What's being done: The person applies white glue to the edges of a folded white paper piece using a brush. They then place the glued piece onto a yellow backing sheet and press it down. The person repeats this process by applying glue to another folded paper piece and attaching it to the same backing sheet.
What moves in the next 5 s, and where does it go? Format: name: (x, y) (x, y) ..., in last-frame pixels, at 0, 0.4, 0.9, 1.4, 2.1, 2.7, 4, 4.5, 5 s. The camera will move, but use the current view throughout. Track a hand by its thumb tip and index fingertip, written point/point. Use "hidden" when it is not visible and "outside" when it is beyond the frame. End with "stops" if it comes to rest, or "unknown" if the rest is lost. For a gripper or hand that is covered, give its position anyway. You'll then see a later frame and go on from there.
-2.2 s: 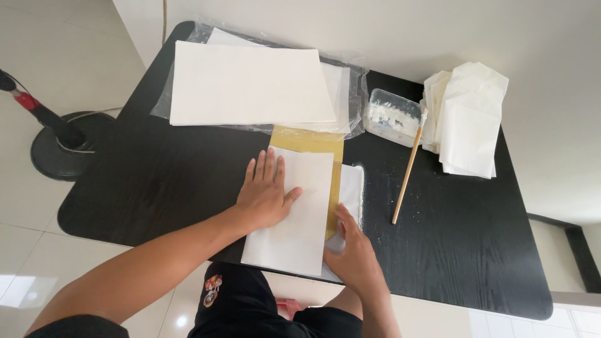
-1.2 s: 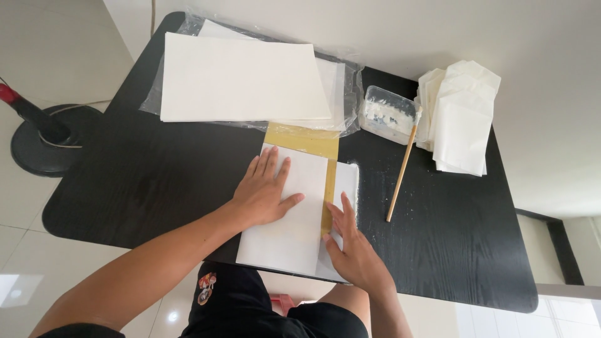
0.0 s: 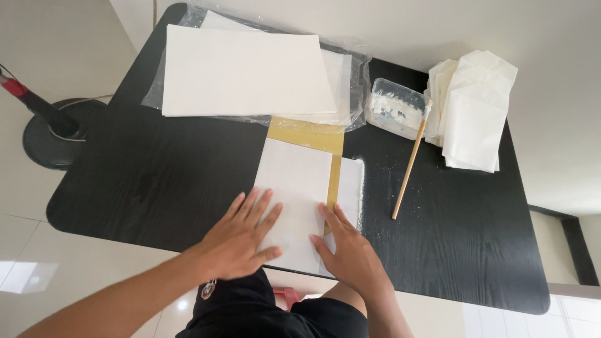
left hand: (285, 251)/(283, 205) (301, 197)/(291, 153) (278, 284)/(278, 223) (316, 221)/(322, 161) (319, 222)/(324, 164) (321, 206)/(322, 161) (334, 209)/(328, 165) (330, 210)/(331, 168) (327, 223)/(330, 170)
right hand: (312, 238)/(321, 205) (311, 240)/(321, 207) (312, 241)/(321, 206) (312, 241)/(318, 207) (332, 176)/(349, 145) (337, 175)/(354, 150) (330, 192)/(332, 157) (345, 184)/(338, 164) (329, 236)/(332, 209)

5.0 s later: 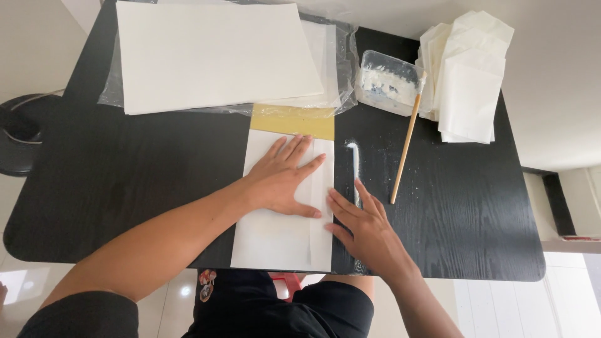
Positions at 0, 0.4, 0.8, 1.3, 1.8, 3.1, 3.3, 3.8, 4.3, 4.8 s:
wooden glue brush: (408, 138) (408, 138) (408, 138) (408, 138) (408, 138) (471, 48) (465, 53) (439, 57) (409, 72) (409, 72)
folded white paper sheet: (285, 200) (285, 200) (285, 200) (287, 199) (285, 199) (298, 199) stops
clear plastic glue tub: (388, 83) (388, 83) (388, 83) (388, 83) (388, 83) (388, 83) (388, 83) (388, 83) (384, 74) (385, 70)
left hand: (323, 218)/(322, 159) (320, 218)/(324, 155) (323, 223)/(321, 158) (322, 221)/(321, 156) (321, 221)/(320, 156) (320, 207)/(343, 169) (322, 204)/(340, 170) (335, 206)/(342, 172) (336, 208)/(338, 175) (335, 206)/(344, 173)
right hand: (327, 230)/(327, 200) (325, 270)/(328, 223) (324, 236)/(328, 201) (326, 184)/(330, 154) (320, 272)/(337, 198) (445, 43)/(431, 50) (440, 49)/(432, 53) (419, 52)/(410, 58) (394, 61)/(389, 65) (395, 61)/(384, 65)

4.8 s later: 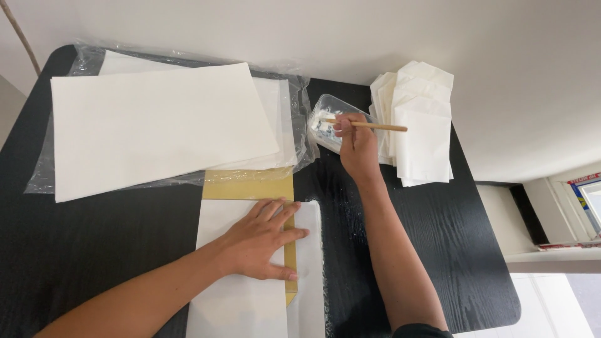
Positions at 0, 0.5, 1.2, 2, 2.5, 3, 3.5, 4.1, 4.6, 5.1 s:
wooden glue brush: (362, 124) (377, 115) (380, 112) (447, 119) (394, 162) (388, 176) (378, 187) (384, 180) (382, 182) (380, 171)
clear plastic glue tub: (338, 125) (343, 134) (343, 135) stops
left hand: (299, 277)/(308, 234) (299, 277)/(308, 234) (300, 282)/(305, 234) (299, 279)/(308, 242) (303, 279)/(311, 242) (303, 277)/(312, 242) (304, 279)/(311, 242) (304, 278)/(311, 242) (304, 278)/(312, 242) (301, 278)/(309, 266)
right hand: (345, 120)/(336, 122) (355, 116)/(347, 121) (358, 114)/(349, 123) (413, 123)/(406, 129) (361, 176)/(361, 177) (349, 184)/(350, 187) (338, 201)/(341, 204) (343, 187)/(345, 191) (341, 198)/(341, 201) (345, 193)/(344, 196)

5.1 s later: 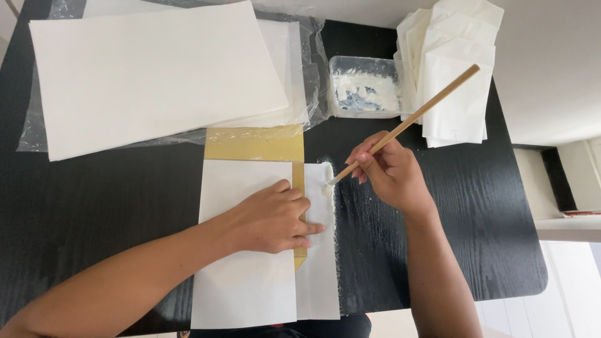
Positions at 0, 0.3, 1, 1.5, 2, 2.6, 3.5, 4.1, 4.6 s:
wooden glue brush: (402, 127) (414, 153) (394, 130) (413, 155) (397, 131) (406, 147) (485, 129) (456, 122) (471, 120)
left hand: (308, 243)/(317, 231) (307, 241)/(315, 231) (305, 247)/(315, 238) (307, 247)/(315, 239) (305, 246)/(317, 243) stops
right hand: (359, 154)/(357, 156) (359, 154)/(357, 157) (360, 164)/(354, 169) (356, 153)/(357, 155) (358, 164)/(356, 168) (352, 162)/(354, 160) (451, 122)/(435, 121) (425, 103)/(425, 104) (438, 101)/(436, 105)

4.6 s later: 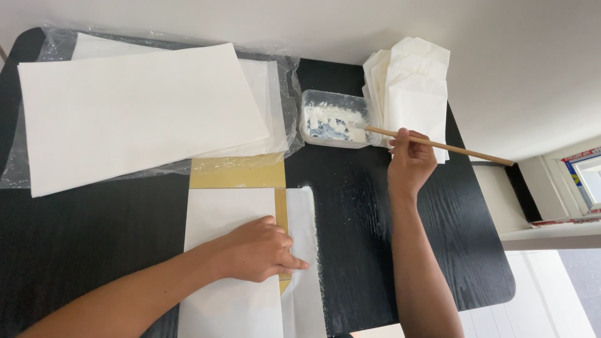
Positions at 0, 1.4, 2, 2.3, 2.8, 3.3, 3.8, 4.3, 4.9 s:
wooden glue brush: (432, 144) (435, 147) (451, 272) (416, 331) (403, 324) (404, 289) (399, 275) (401, 285) (407, 323)
left hand: (288, 269)/(304, 268) (290, 268)/(300, 265) (284, 286)/(304, 290) (282, 297)/(301, 298) (281, 297)/(305, 300) (281, 303)/(304, 305) (281, 304)/(304, 306) (281, 305)/(304, 307) (280, 316)/(302, 318)
right hand: (403, 128)/(402, 132) (403, 132)/(398, 134) (394, 247)/(386, 240) (371, 301)/(362, 292) (353, 288)/(351, 281) (352, 283)/(349, 282) (352, 279)/(348, 280) (354, 289)/(350, 290) (344, 291)/(344, 287)

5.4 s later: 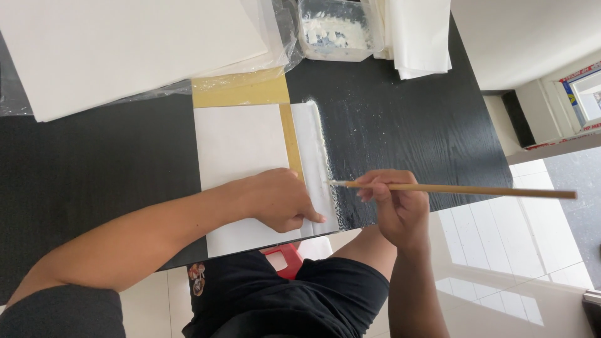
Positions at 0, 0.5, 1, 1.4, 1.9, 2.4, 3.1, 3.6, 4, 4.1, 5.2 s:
wooden glue brush: (451, 189) (412, 170) (421, 190) (467, 216) (432, 221) (444, 226) (418, 158) (436, 168) (440, 227) (441, 219) (385, 101)
left hand: (297, 215)/(320, 220) (297, 217)/(319, 221) (298, 225)/(318, 226) (298, 225)/(318, 224) (297, 226)/(320, 226) (299, 234)/(317, 227) (310, 238)/(314, 227) (309, 240)/(315, 227) (306, 240)/(316, 228) (305, 240)/(316, 228) (302, 241)/(314, 232)
right hand: (378, 183)/(372, 184) (362, 195)/(357, 201) (365, 208)/(361, 211) (382, 208)/(383, 205) (360, 220)/(362, 224) (365, 205)/(367, 205) (369, 191)/(365, 197) (362, 179)/(362, 182) (361, 228)/(361, 232) (364, 230)/(364, 233) (334, 126)/(338, 128)

